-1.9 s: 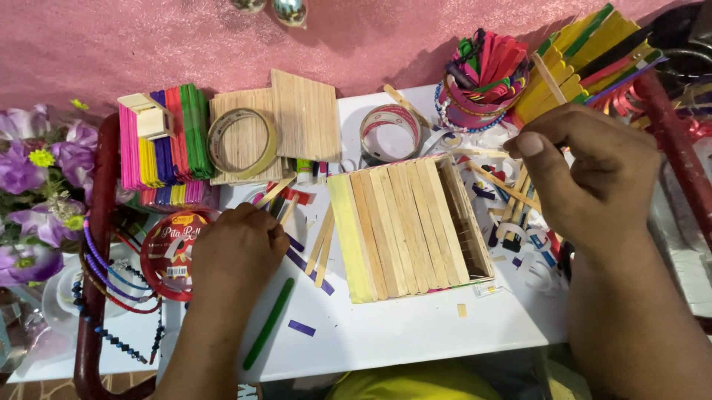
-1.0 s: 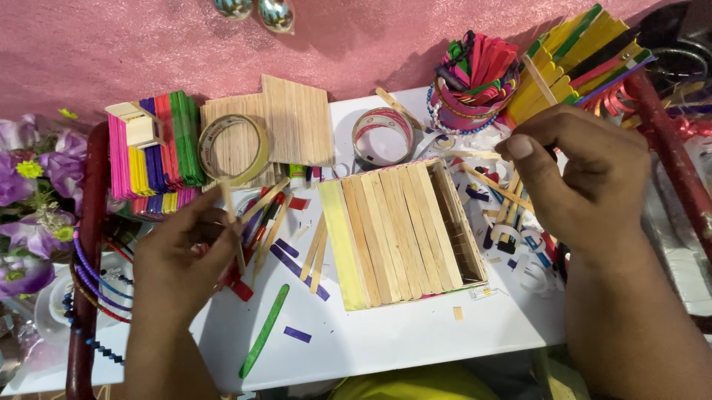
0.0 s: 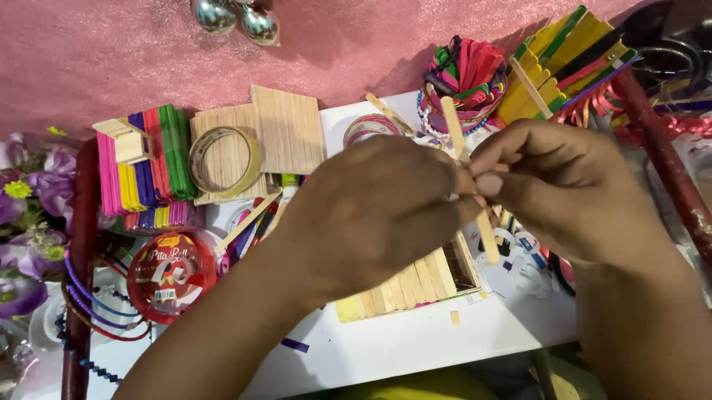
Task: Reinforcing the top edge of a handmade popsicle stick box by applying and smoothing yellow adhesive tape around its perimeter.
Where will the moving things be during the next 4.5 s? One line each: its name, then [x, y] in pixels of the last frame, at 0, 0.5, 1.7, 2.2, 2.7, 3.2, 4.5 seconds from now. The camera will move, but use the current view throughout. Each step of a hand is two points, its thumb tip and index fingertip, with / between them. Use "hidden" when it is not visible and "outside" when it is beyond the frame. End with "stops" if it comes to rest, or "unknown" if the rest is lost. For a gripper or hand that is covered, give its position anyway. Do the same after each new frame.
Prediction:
plain wooden popsicle stick: [469, 180] [464, 223] [456, 227] [455, 228] [454, 230] [452, 232] [447, 231]
left hand: [478, 206]/[476, 190] [412, 145]/[419, 155] [407, 158]/[402, 176] [410, 159]/[403, 177] [415, 164]/[404, 176] [418, 166]/[408, 177] [415, 162]/[412, 171]
right hand: [482, 188]/[469, 170] [470, 215]/[459, 212] [456, 216]/[449, 219] [455, 214]/[451, 219] [453, 216]/[446, 219] [454, 230]/[448, 227] [489, 265]/[473, 259]

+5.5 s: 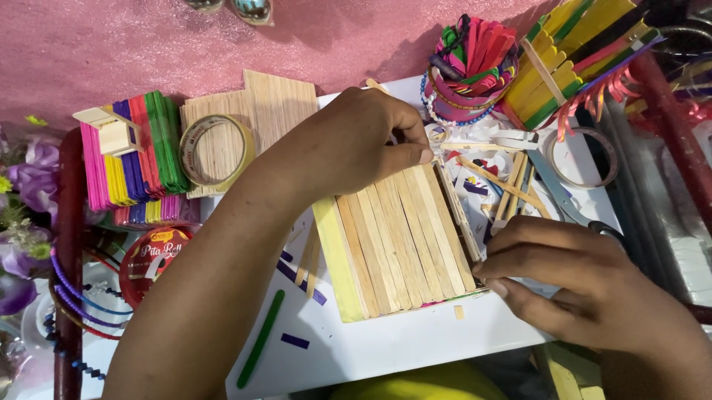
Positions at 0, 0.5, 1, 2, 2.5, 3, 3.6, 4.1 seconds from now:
plain wooden popsicle stick: hidden hidden [252, 262] [249, 207] [476, 256] [486, 222] [477, 220] [473, 225]
left hand: [423, 153]/[414, 165] [432, 171]/[418, 158] [268, 225]/[255, 229] [240, 221]/[237, 222] [437, 205]/[394, 210] [451, 142]/[458, 145] [427, 148]/[421, 164] [433, 155]/[419, 170]
right hand: [500, 287]/[479, 277] [517, 272]/[497, 258] [539, 227]/[528, 222] [549, 227]/[542, 226] [509, 235]/[490, 221] [478, 201]/[475, 191] [462, 191]/[463, 188] [458, 190]/[460, 191]

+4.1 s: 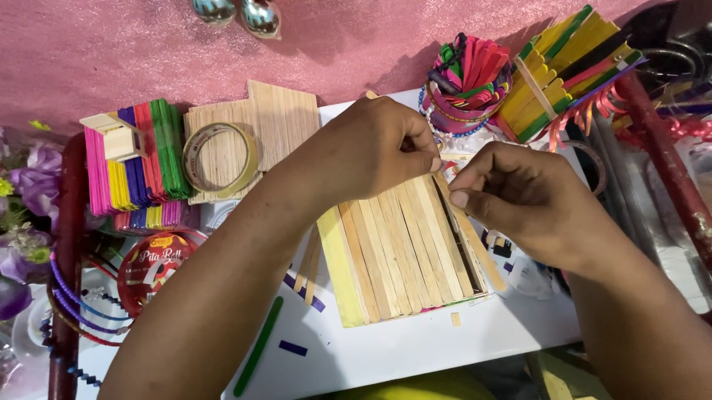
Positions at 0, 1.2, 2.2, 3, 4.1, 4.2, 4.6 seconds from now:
plain wooden popsicle stick: [469, 230] [454, 234] [455, 235] [454, 235] [458, 227] stops
pair of plain wooden sticks: [308, 264] [308, 264] [308, 264] [308, 264] [310, 252] [310, 246] [304, 238]
left hand: [431, 163]/[418, 177] [432, 165]/[427, 171] [431, 165]/[431, 171] [434, 169]/[430, 172] [306, 293]/[294, 267] [303, 285]/[292, 264] [278, 271]/[278, 262]
right hand: [455, 197]/[457, 197] [483, 295]/[472, 262] [485, 302]/[474, 264] [486, 291]/[475, 255] outside outside outside

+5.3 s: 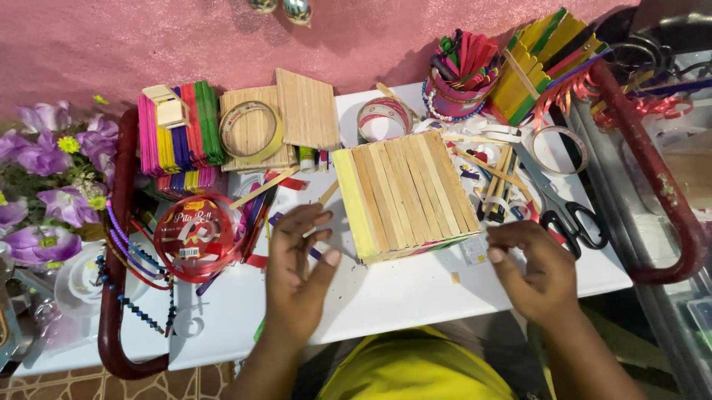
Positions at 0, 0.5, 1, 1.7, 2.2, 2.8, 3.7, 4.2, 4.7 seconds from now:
left hand: [334, 252]/[313, 212] [386, 293]/[296, 178] [354, 274]/[312, 186] [365, 274]/[334, 235] [362, 269]/[342, 220] [362, 269]/[341, 229] [314, 260]/[322, 233] [249, 267]/[243, 256] [229, 179]/[241, 136]
right hand: [494, 251]/[492, 237] [513, 200]/[489, 171] [529, 136]/[487, 110] [502, 219]/[491, 210] [513, 233]/[499, 223] [507, 232]/[496, 223] [514, 214]/[517, 220] [542, 199]/[534, 199] [562, 198]/[555, 197]

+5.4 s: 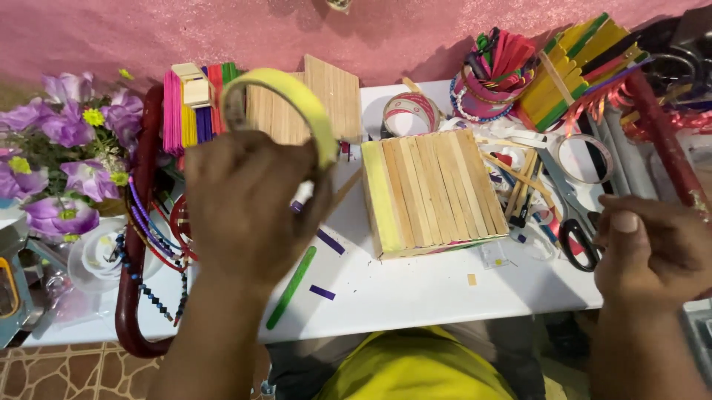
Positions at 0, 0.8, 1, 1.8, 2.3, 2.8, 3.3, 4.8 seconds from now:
roll of yellow tape: [278, 122] [399, 136] [423, 149] [383, 290] [383, 262] [333, 259] [288, 265] [293, 248]
left hand: [338, 166]/[311, 159] [456, 193]/[457, 173] [463, 229]/[470, 185] [418, 362]/[407, 281] [419, 332]/[405, 264] [370, 288]/[356, 255] [337, 278]/[338, 229] [344, 243]/[331, 230]
right hand: [627, 214]/[610, 203] [488, 197]/[489, 202] [507, 195]/[505, 192] [522, 268]/[542, 278] [509, 244]/[534, 220] [530, 253]/[554, 243] [557, 231]/[570, 222] [523, 218]/[535, 213]

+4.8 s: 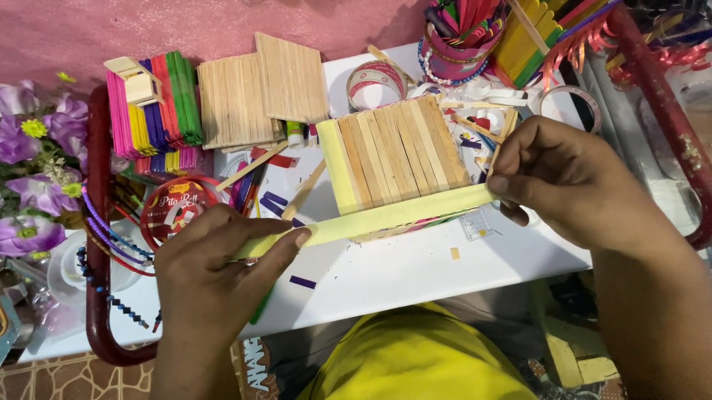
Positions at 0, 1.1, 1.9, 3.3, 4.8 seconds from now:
roll of yellow tape: [245, 244] [244, 242] [252, 243] [254, 243] [273, 244]
left hand: [303, 232]/[287, 221] [296, 228]/[286, 224] [304, 231]/[293, 227] [306, 229]/[295, 225] [314, 230]/[306, 226]

